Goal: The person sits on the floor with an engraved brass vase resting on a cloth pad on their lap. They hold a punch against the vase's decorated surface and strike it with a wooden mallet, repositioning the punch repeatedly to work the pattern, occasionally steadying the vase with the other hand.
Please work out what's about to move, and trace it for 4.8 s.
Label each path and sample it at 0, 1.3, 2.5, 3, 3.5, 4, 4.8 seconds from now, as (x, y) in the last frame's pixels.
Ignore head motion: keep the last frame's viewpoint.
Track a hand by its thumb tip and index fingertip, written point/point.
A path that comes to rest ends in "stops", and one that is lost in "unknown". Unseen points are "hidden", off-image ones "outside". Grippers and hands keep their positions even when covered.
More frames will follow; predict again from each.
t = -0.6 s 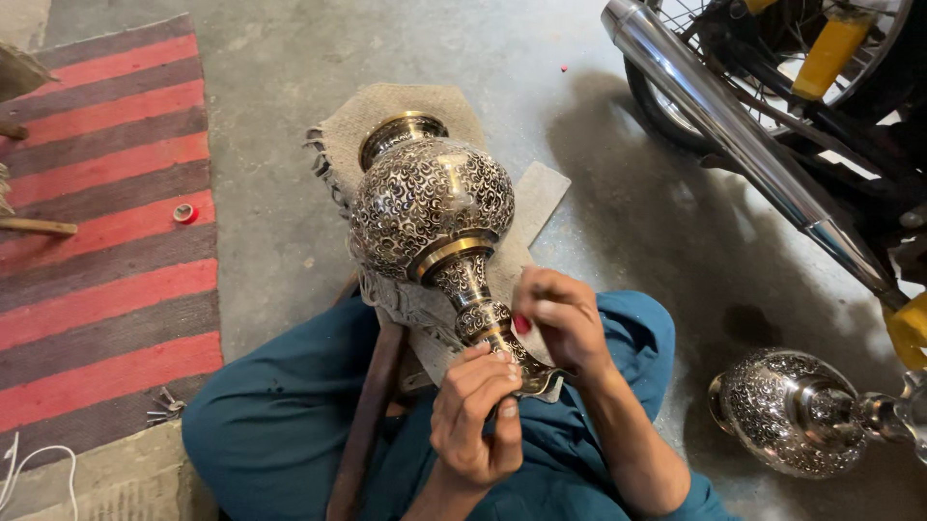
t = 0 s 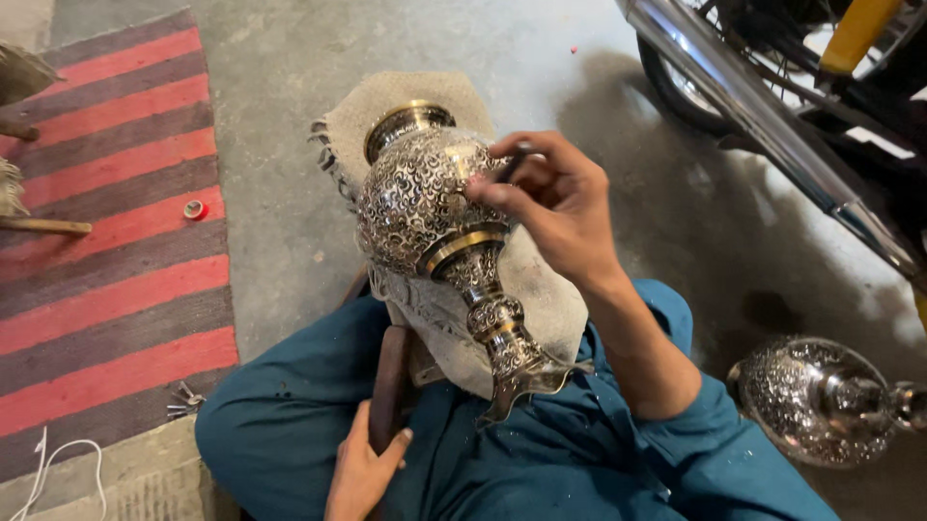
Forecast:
dark wooden mallet: (381, 420) (300, 227) (301, 212) (275, 229) (289, 213) (266, 203) (301, 213)
metal punch with red tip: (505, 168) (447, 183) (442, 182) stops
left hand: (406, 430)/(385, 402) (287, 269)/(290, 156) (272, 241)/(295, 144) (271, 247)/(283, 146) (253, 237)/(279, 151) (293, 247)/(223, 137) (285, 250)/(282, 157)
right hand: (492, 186)/(495, 154) (444, 197)/(435, 163) (444, 200)/(448, 189) (448, 197)/(438, 178) (449, 197)/(438, 177) (444, 200)/(430, 172) (443, 203)/(432, 183)

